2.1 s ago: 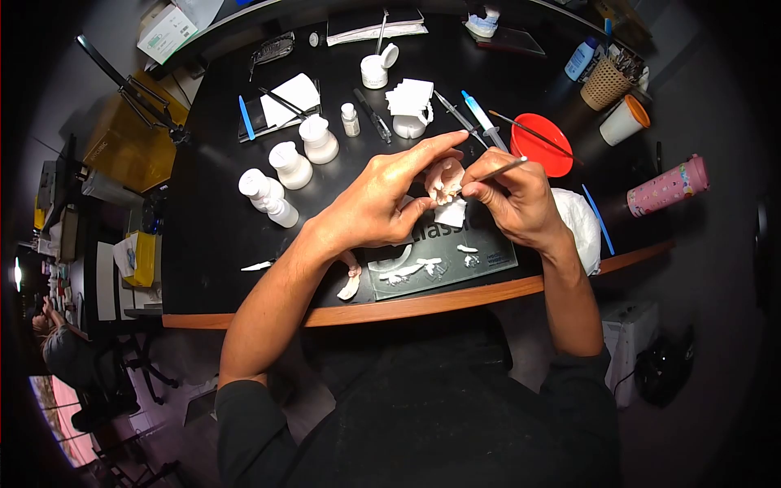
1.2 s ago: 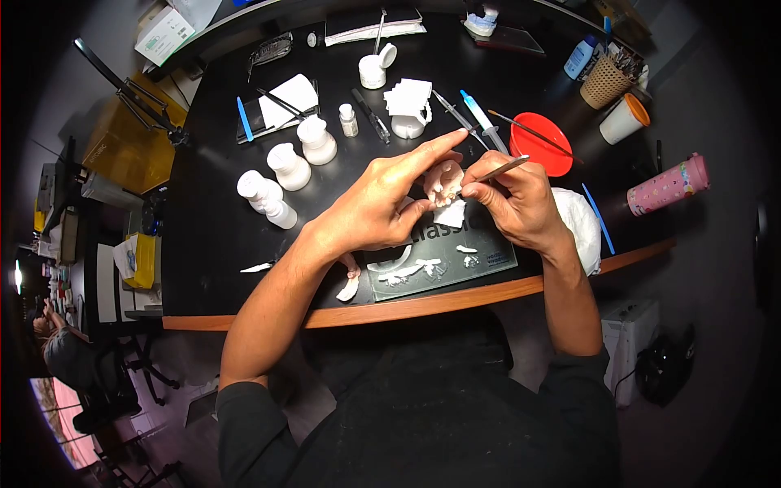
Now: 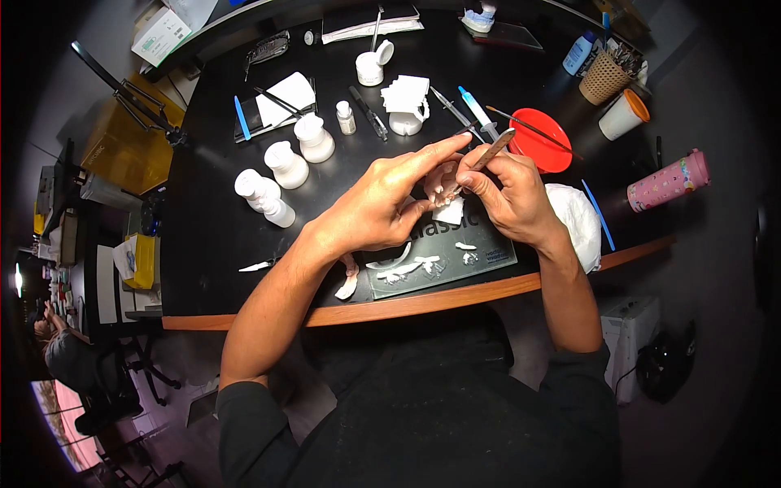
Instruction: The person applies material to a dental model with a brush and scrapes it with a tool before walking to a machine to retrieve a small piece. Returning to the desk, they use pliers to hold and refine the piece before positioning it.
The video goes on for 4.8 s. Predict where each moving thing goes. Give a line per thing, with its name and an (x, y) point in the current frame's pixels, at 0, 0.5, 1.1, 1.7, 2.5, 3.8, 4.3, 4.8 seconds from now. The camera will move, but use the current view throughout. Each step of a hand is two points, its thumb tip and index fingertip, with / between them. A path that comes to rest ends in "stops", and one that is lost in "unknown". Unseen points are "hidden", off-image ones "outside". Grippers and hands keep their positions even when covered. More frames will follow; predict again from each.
pink upper dental model: (442, 183) (441, 185) (441, 185) (440, 186) (440, 187) (438, 187) (432, 174) (343, 179)
flat metal scalpel: (484, 160) (482, 160) (481, 158) (480, 154) (481, 149) (478, 153) (495, 149) (556, 192)
left hand: (417, 204)/(463, 137) (417, 204)/(463, 137) (421, 206)/(464, 141) (419, 206)/(463, 142) (418, 206)/(467, 139) (413, 207)/(460, 142) (412, 200)/(451, 135) (302, 191)/(324, 155)
right hand: (460, 176)/(461, 178) (458, 177)/(460, 176) (457, 175)/(454, 170) (455, 172)/(450, 171) (455, 166)/(457, 171) (450, 172)/(453, 174) (464, 162)/(464, 167) (535, 184)/(523, 181)

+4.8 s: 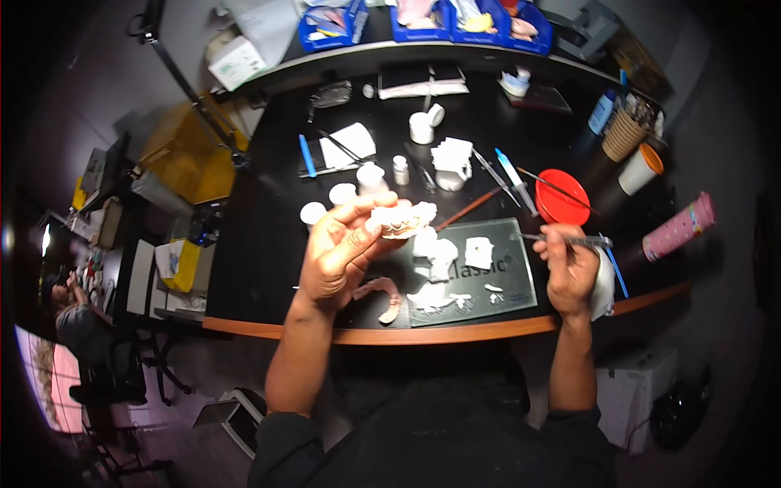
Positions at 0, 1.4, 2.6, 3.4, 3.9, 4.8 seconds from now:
pink upper dental model: (404, 220) (271, 282) (258, 309) hidden hidden hidden
flat metal scalpel: (569, 240) (542, 282) hidden hidden hidden hidden
left hand: (373, 224)/(390, 200) (279, 294)/(266, 294) (264, 307)/(259, 298) (174, 420)/(176, 412) outside unknown
right hand: (552, 234)/(542, 232) (555, 288)/(542, 270) (435, 378)/(423, 367) (137, 432)/(142, 436) outside unknown

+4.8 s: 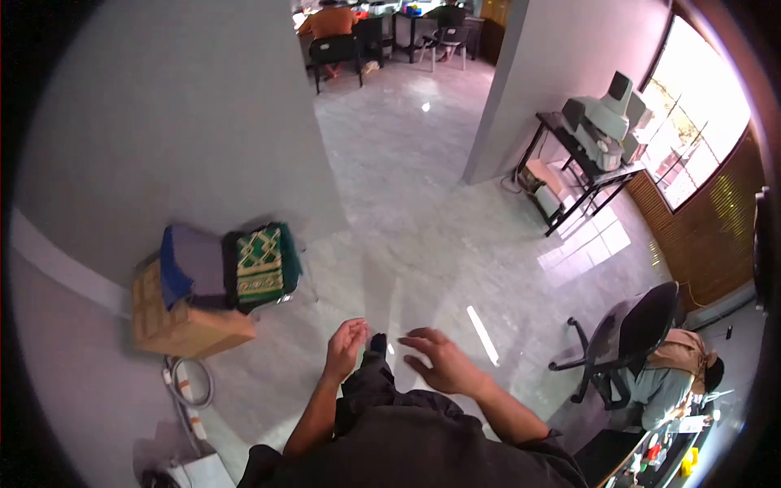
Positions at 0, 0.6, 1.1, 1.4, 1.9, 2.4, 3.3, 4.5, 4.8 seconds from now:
left hand: (363, 330)/(361, 315) (547, 240)/(562, 224) (618, 199)/(609, 204) (625, 177)/(619, 179) (641, 161)/(646, 157) (639, 161)/(641, 160) (644, 169)/(641, 167) stops
right hand: (408, 360)/(402, 341) (563, 201)/(541, 192) (604, 170)/(607, 180) (613, 161)/(615, 169) (652, 161)/(645, 162) (644, 153)/(642, 154) (629, 148)/(628, 147) (626, 143)/(622, 136) (623, 144)/(619, 134)

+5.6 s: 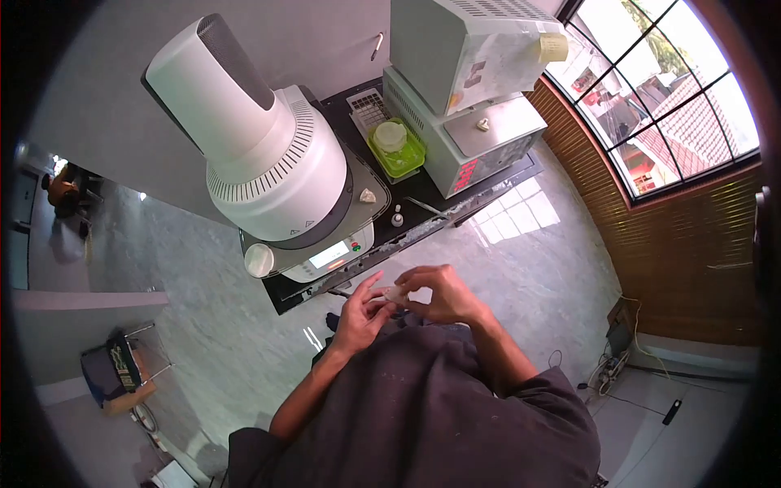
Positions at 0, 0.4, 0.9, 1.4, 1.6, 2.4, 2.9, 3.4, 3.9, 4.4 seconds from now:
beige wedge-shaped honeycomb firing tray: (393, 294) (396, 296) (370, 291) (372, 289) (371, 295) (379, 302) (384, 302) (363, 304) (367, 292) (356, 297)
left hand: (393, 306)/(384, 275) (395, 303)/(396, 289) (371, 298)/(369, 284) (374, 297)/(372, 282) (373, 300)/(372, 288) (380, 306)/(381, 295) (383, 307)/(383, 292) (366, 311)/(362, 296) (368, 299)/(365, 283) (359, 308)/(353, 291)
right hand: (407, 303)/(403, 291) (412, 303)/(405, 294) (388, 295)/(382, 289) (386, 292)/(382, 287) (386, 296)/(379, 292) (392, 305)/(385, 300) (404, 249)/(405, 245) (395, 154)/(393, 149) (415, 153)/(412, 145) (371, 299)/(367, 287)

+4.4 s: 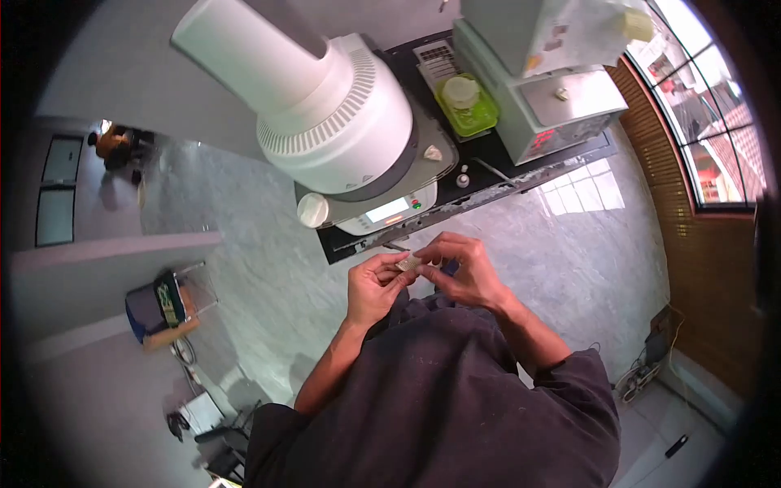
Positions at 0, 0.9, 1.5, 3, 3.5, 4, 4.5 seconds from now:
beige wedge-shaped honeycomb firing tray: (409, 262) (239, 359) (193, 372) (195, 463) (218, 485) outside outside
left hand: (411, 274)/(407, 255) (237, 369)/(229, 360) (191, 376)/(188, 374) (201, 463)/(203, 464) (220, 485)/(221, 486) outside outside
right hand: (423, 269)/(421, 255) (233, 362)/(228, 362) (182, 374)/(180, 373) (192, 463)/(192, 466) (214, 486)/(215, 487) outside outside

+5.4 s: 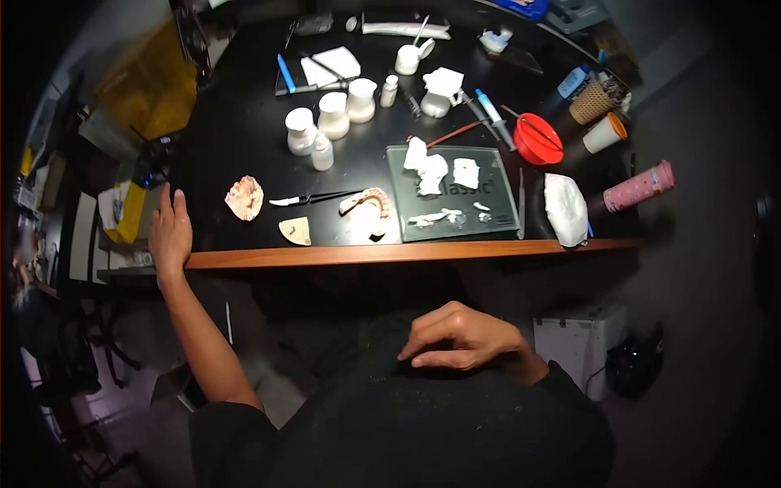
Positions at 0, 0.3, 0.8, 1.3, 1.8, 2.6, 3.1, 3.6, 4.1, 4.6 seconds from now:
black tweezers with white tips: (312, 198) (312, 198) (312, 198) (312, 198) (312, 198) (312, 198) (301, 195) (448, 114) (498, 142) (487, 144)
right hand: (418, 363)/(407, 355) (511, 272)/(508, 266) (507, 177)/(511, 168) (476, 174)/(482, 165) (507, 153)/(505, 150) (486, 131)/(480, 125) (329, 192)/(336, 187) (464, 131)/(458, 119) (506, 150)/(506, 140) (498, 148)/(495, 143)

